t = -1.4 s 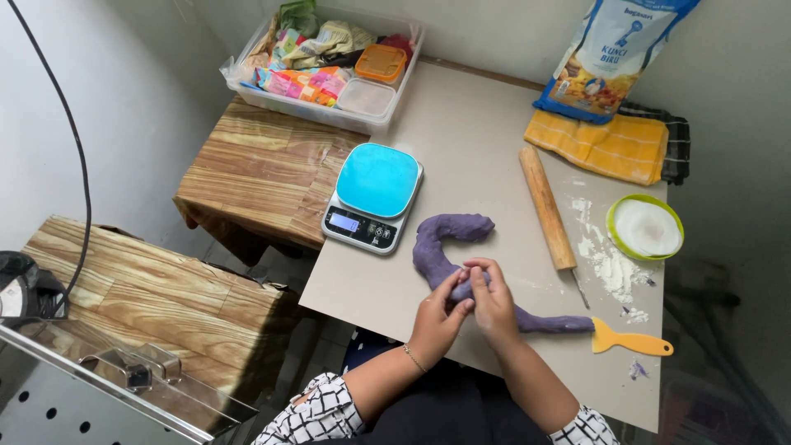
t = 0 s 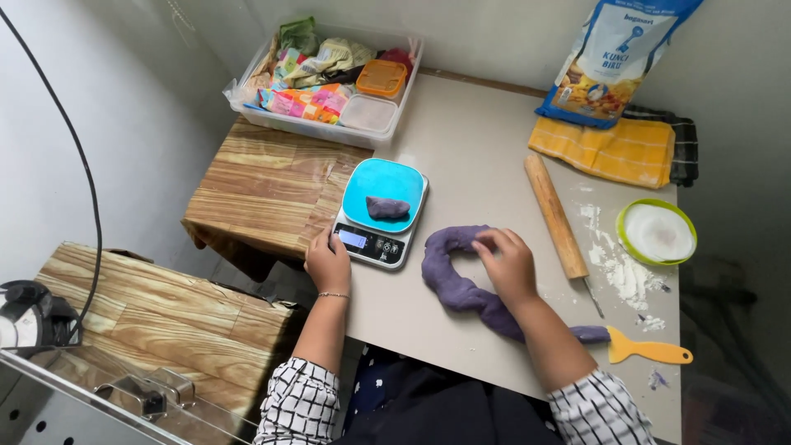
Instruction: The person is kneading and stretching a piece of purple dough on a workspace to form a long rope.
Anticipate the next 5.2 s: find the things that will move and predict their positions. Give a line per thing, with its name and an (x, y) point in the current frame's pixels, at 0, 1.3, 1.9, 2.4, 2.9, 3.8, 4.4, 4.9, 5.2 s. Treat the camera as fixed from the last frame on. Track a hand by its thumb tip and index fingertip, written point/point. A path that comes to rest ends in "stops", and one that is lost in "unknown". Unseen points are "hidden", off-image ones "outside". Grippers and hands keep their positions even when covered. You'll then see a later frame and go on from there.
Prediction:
left hand: (334, 237)/(330, 228) (334, 242)/(334, 226) (333, 245)/(334, 229) (374, 226)/(372, 199) (398, 220)/(395, 198) (398, 217)/(397, 202) (401, 219)/(394, 195) (407, 216)/(394, 202) (417, 223)/(391, 193)
right hand: (474, 245)/(476, 238) (506, 276)/(505, 278) (504, 277)/(502, 277) (451, 255)/(452, 230) (398, 221)/(397, 204) (419, 223)/(412, 220) (492, 234)/(493, 230) stops

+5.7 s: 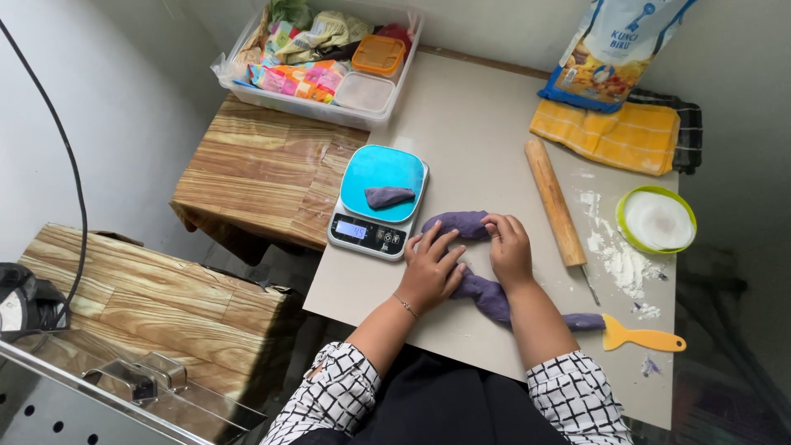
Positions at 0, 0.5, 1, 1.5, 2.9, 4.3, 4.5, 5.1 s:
left hand: (462, 265)/(464, 250) (463, 267)/(463, 256) (461, 265)/(462, 254) (453, 258)/(455, 241) (414, 220)/(396, 190) (455, 269)/(451, 234) stops
right hand: (489, 221)/(484, 223) (483, 223)/(482, 225) (489, 222)/(492, 213) (511, 217)/(512, 211) (405, 198)/(401, 187) (482, 209)/(468, 200) (480, 209)/(472, 209) (477, 215)/(478, 211)

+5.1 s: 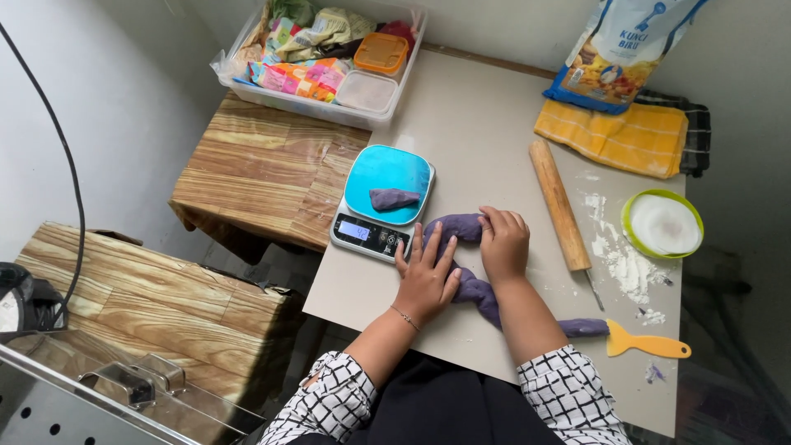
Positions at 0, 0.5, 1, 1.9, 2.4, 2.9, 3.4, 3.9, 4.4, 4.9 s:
left hand: (458, 272)/(456, 240) (458, 270)/(455, 241) (414, 253)/(416, 236) (423, 226)/(410, 195) (425, 227)/(412, 195) (445, 251)/(441, 214) (468, 283)/(472, 259) (467, 277)/(468, 259) (451, 256)/(453, 248) (419, 229)/(411, 197)
right hand: (480, 217)/(481, 212) (482, 218)/(483, 217) (455, 221)/(459, 209) (416, 199)/(411, 196) (426, 198)/(421, 198) (505, 216)/(502, 216) (494, 224)/(494, 217) (491, 222)/(493, 217) (493, 224)/(501, 207) (426, 205)/(425, 195)

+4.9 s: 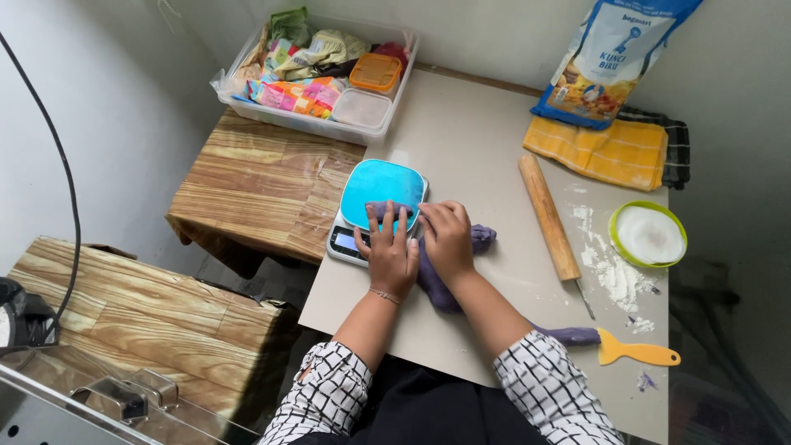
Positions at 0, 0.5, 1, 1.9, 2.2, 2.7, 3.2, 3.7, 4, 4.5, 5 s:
left hand: (413, 239)/(405, 209) (412, 239)/(404, 210) (413, 237)/(404, 209) (420, 239)/(406, 209) (452, 277)/(456, 243) (458, 281)/(468, 255) (457, 279)/(466, 255) (456, 275)/(458, 261) (443, 265)/(446, 258) (390, 233)/(368, 210) (391, 232)/(371, 208)
right hand: (419, 217)/(419, 207) (411, 219)/(410, 205) (409, 210)/(406, 209) (448, 213)/(447, 210) (499, 230)/(496, 218) (492, 249)/(478, 235) (483, 236)/(481, 228) (482, 244)/(478, 222) (483, 239)/(488, 214) (396, 219)/(403, 195) (385, 218)/(387, 196)

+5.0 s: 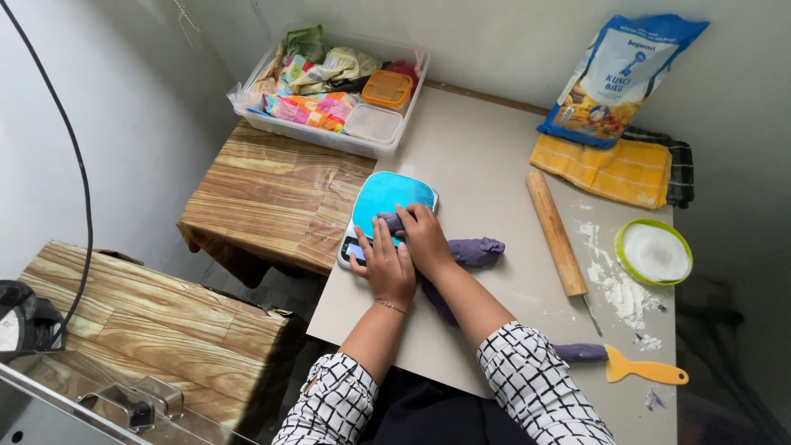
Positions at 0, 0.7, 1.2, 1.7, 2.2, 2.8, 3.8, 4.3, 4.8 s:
small piece of purple dough: (394, 222) (428, 238) (450, 270) (466, 298) (497, 326) (509, 306) (503, 318) (500, 319) (510, 312)
left hand: (401, 244)/(382, 220) (429, 279)/(423, 235) (441, 269)/(440, 251) (456, 292)/(450, 273) (508, 317)/(510, 307) (509, 297)/(511, 290) (524, 320)/(519, 315) (491, 292)/(514, 302) (494, 297)/(508, 292)
right hand: (394, 230)/(396, 208) (424, 238)/(421, 216) (461, 270)/(444, 256) (503, 282)/(486, 277) (525, 312)/(505, 286) (541, 308)/(521, 281) (556, 293)/(537, 288) (609, 296)/(635, 289) (635, 306)/(602, 285)

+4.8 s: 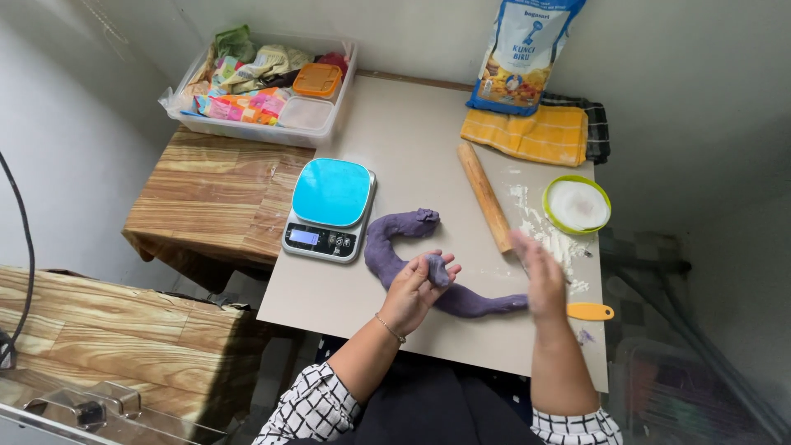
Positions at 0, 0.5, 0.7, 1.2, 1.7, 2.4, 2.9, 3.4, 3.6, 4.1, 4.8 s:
small piece of purple dough: (438, 269) (431, 267) (434, 263) (470, 266) (492, 269) (487, 277) (443, 281) (432, 274) (442, 274) (467, 273) (468, 267)
left hand: (422, 258)/(438, 253) (422, 261)/(432, 254) (418, 257)/(433, 249) (440, 271)/(456, 266) (444, 276)/(452, 263) (440, 277)/(452, 271) (434, 260)/(450, 253) (427, 254)/(438, 277) (427, 262)/(442, 281) (445, 272)/(462, 256) (453, 279)/(448, 252)
right hand: (538, 245)/(515, 233) (435, 280)/(436, 248) (450, 278)/(445, 247) (461, 259)/(467, 253) (475, 251)/(468, 265) (493, 251)/(477, 275) (428, 290)/(438, 239) (422, 307)/(416, 267) (424, 300)/(419, 262) (448, 273)/(454, 249) (472, 247)/(465, 274)

